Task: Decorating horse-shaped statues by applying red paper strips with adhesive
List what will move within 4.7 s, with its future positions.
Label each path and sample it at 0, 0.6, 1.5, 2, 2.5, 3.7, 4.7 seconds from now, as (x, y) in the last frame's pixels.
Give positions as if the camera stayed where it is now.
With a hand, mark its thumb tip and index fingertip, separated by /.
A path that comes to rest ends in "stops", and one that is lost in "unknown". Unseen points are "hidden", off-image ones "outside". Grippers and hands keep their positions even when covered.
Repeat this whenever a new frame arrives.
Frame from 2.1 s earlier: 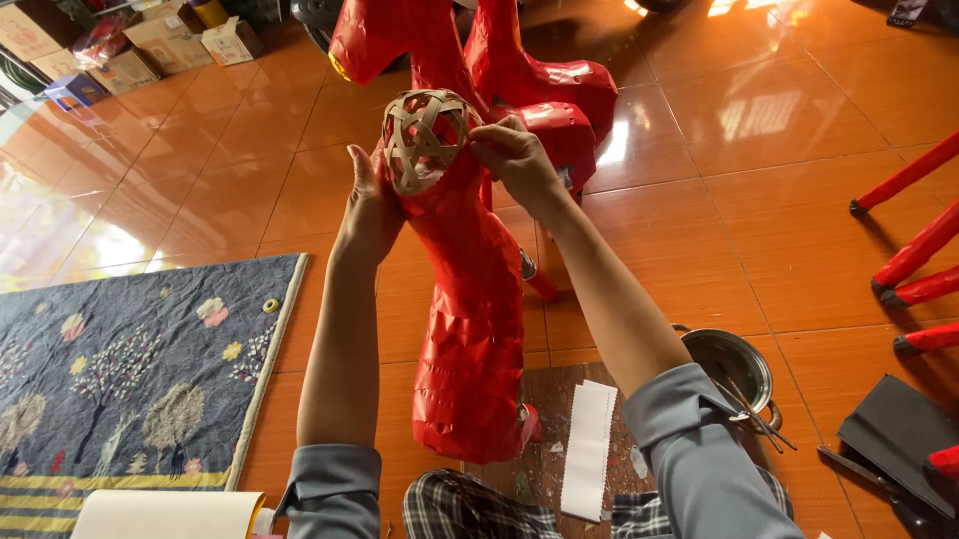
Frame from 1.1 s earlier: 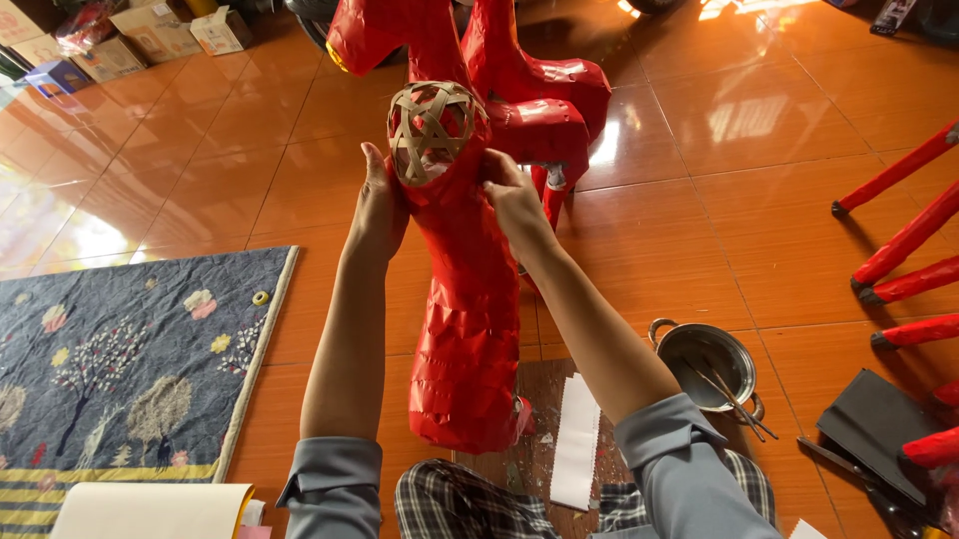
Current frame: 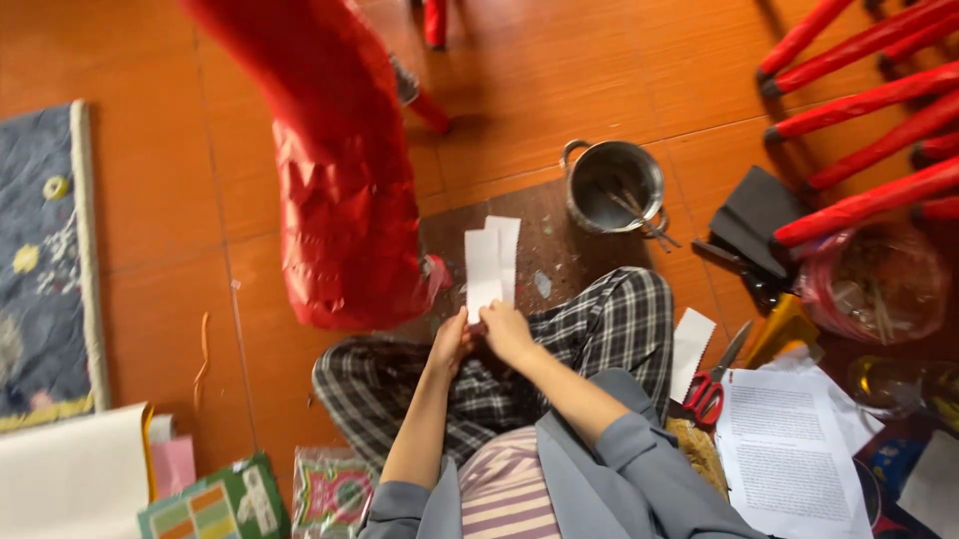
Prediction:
thin wooden glue stick: (641, 213) (641, 212) (564, 218) (476, 257) (493, 310) (496, 244) hidden
left hand: (467, 308)/(473, 315) (479, 339)/(482, 306) (462, 303)/(462, 303) (473, 313)/(470, 310) (475, 311)/(475, 310) (478, 316)/(478, 310) (471, 283)/(479, 278)
right hand: (486, 326)/(484, 322) (639, 236)/(636, 220) (565, 246)/(549, 243) (519, 292)/(503, 272) (548, 348)/(528, 333) (528, 285)/(511, 264) (607, 344)/(588, 318)

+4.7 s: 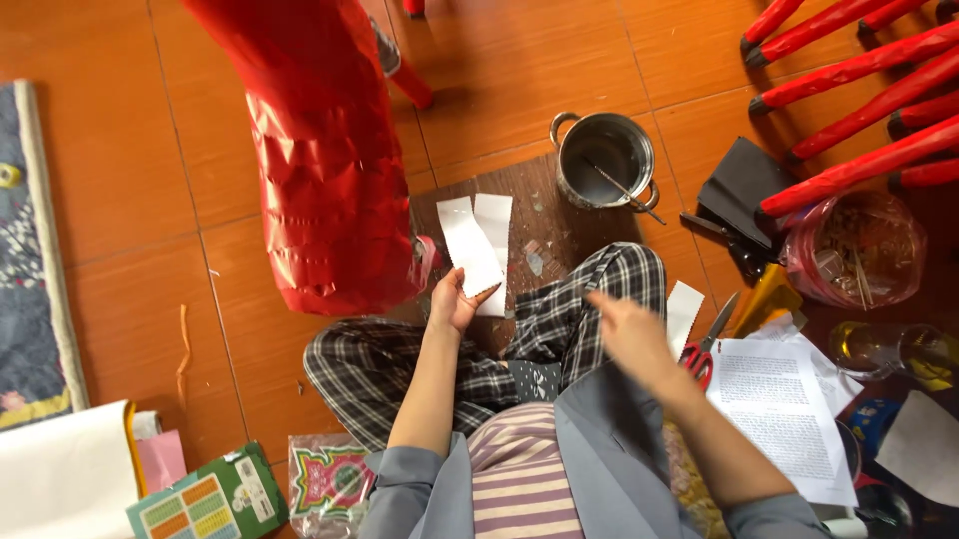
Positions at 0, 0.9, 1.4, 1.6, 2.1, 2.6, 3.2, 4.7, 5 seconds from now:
red paper horse statue with woven bamboo head: (318, 105) (318, 105) (318, 105) (318, 105) (318, 105) (318, 105) (284, 59) (313, 80) (326, 90)
red paper strip with white back: (469, 250) (536, 272) (436, 243) (337, 194) outside outside outside outside hidden
red paper strip with white back: (496, 232) (496, 232) (496, 232) (496, 232) (496, 232) (496, 232) (496, 232) (496, 232) (486, 249)
left hand: (463, 268)/(471, 262) (488, 261)/(461, 228) (369, 258)/(357, 251) (172, 224)/(165, 222) outside outside outside outside (234, 172)/(255, 155)
right hand: (603, 324)/(583, 299) (546, 250)/(543, 249) (495, 273)/(489, 270) (459, 219)/(511, 225) outside outside outside outside (459, 271)/(469, 258)

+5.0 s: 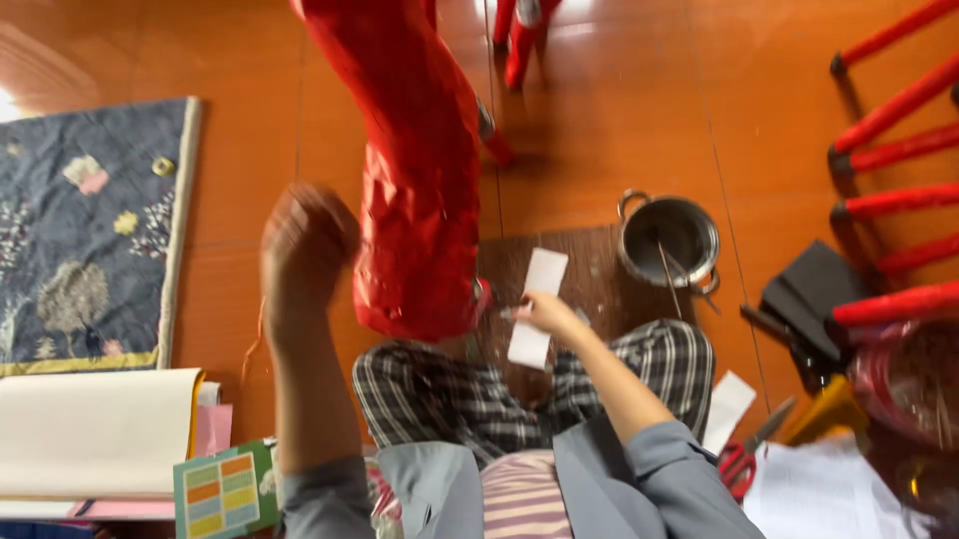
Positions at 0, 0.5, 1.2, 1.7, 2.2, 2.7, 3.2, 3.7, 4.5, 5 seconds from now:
red paper strip with white back: (538, 304) (538, 307) (533, 312) (521, 315) (521, 318) (520, 311) (518, 313) (521, 318) (510, 330) (505, 350)
thin wooden glue stick: (682, 275) (682, 275) (654, 272) (624, 286) (525, 295) (549, 375) (540, 309) (538, 289) hidden hidden
left hand: (345, 210)/(362, 197) (510, 326)/(531, 342) (528, 343)/(520, 336) (525, 349)/(515, 339) (524, 352)/(518, 341) (519, 348)/(514, 345) (514, 345)/(508, 345) (514, 352)/(510, 345) (496, 383)/(516, 367) (515, 344)/(514, 338)
right hand: (508, 319)/(521, 309) (523, 353)/(527, 357) (652, 322)/(663, 301) (625, 310)/(611, 300) (550, 321)/(538, 311) (581, 411)/(569, 399) (569, 355)/(554, 329) (559, 327)/(542, 306) (590, 330)/(585, 312) (625, 302)/(623, 265)

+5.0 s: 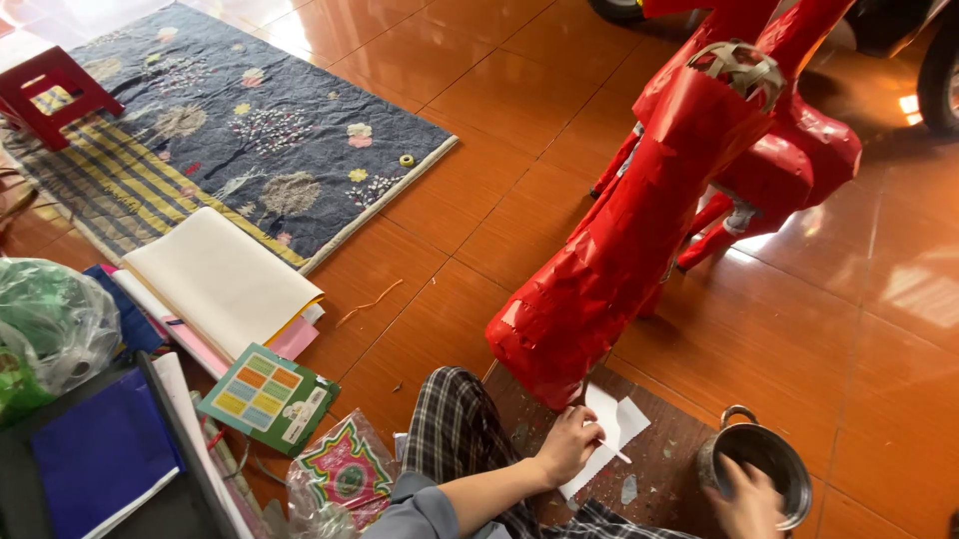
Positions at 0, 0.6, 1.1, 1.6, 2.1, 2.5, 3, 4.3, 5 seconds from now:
red paper horse statue with woven bamboo head: (632, 240) (632, 240) (632, 240) (632, 240) (663, 237) (655, 238) (664, 234) (672, 235) (678, 236)
red paper strip with white back: (596, 437) (679, 260) (747, 79) (736, 104) (726, 116) (707, 116) (710, 112) (722, 105) (726, 107)
left hand: (599, 443)/(600, 438) (584, 219)/(596, 203) outside/(644, 41) (673, 43)/(659, 83) (680, 52)/(672, 81) (671, 89)/(668, 98) (647, 92)/(658, 91) (672, 71)/(710, 106) (667, 64)/(707, 98)
right hand: (707, 489)/(724, 455) (738, 321)/(746, 312) (856, 126)/(814, 158) (800, 151)/(767, 170) (803, 145)/(762, 163) (783, 144)/(751, 159) (771, 167)/(755, 154) (773, 125)/(757, 134) (816, 126)/(821, 123)

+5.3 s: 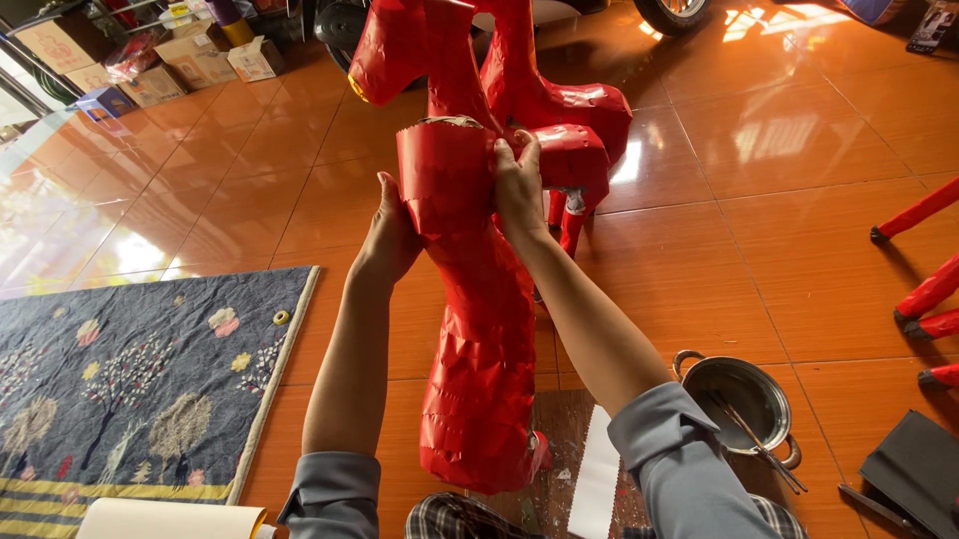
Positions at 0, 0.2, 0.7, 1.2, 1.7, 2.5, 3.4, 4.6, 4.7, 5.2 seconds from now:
red paper horse statue with woven bamboo head: (485, 292) (486, 290) (470, 294) (475, 293) (489, 292) (521, 252) (592, 310) stops
red paper strip with white back: (595, 472) (595, 472) (595, 472) (595, 472) (595, 472) (595, 472) (595, 472) (595, 472) (595, 472) (628, 423)
thin wooden glue stick: (757, 440) (757, 440) (757, 440) (757, 440) (757, 440) (757, 440) (757, 440) (745, 416) (744, 414) (749, 425)
left hand: (378, 166)/(440, 180) (386, 161)/(450, 177) (404, 192)/(440, 193) (396, 190)/(442, 188) (464, 495)/(461, 492) (476, 424)/(461, 398) (558, 438)/(544, 410) (573, 500)/(567, 490) (577, 508)/(567, 495) (594, 512)/(578, 508)
right hand: (499, 136)/(513, 129) (502, 146)/(515, 141) (470, 226)/(477, 198) (523, 209)/(507, 196) (531, 309)/(525, 270) (582, 342)/(579, 311) (617, 442)/(631, 403) (725, 417)/(739, 421) (741, 443)/(760, 436) (756, 467)/(749, 448)

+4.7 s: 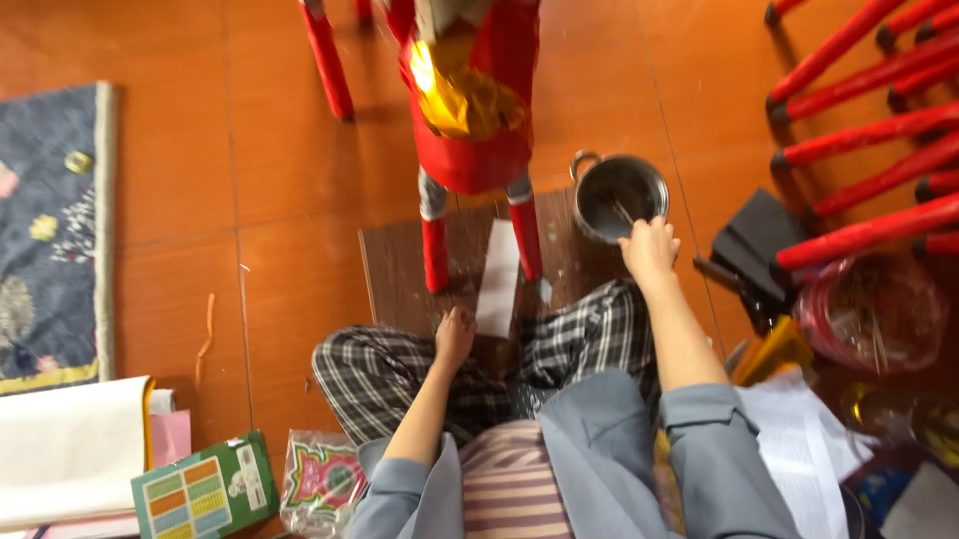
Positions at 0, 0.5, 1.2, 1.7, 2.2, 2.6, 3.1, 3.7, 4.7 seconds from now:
red paper strip with white back: (498, 279) (508, 265) (491, 288) (468, 299) (464, 291) (455, 283) (466, 288) (478, 297) (521, 361)
thin wooden glue stick: (626, 216) (631, 223) (604, 224) (489, 289) (494, 334) (496, 362) (472, 264) (505, 271) (660, 267)
left hand: (476, 320)/(467, 311) (492, 320)/(477, 320) (486, 328)/(480, 312) (480, 325)/(476, 317) (493, 347)/(482, 332) (470, 319)/(466, 323) (497, 352)/(479, 330) (477, 323)/(472, 328) (479, 292)/(493, 288)
right hand: (620, 242)/(637, 233) (632, 262)/(628, 245) (606, 265)/(589, 259) (522, 320)/(506, 300) (534, 365)/(518, 350) (526, 408)/(514, 386) (484, 281)/(495, 293) (524, 324)/(513, 298) (520, 314)/(505, 308)

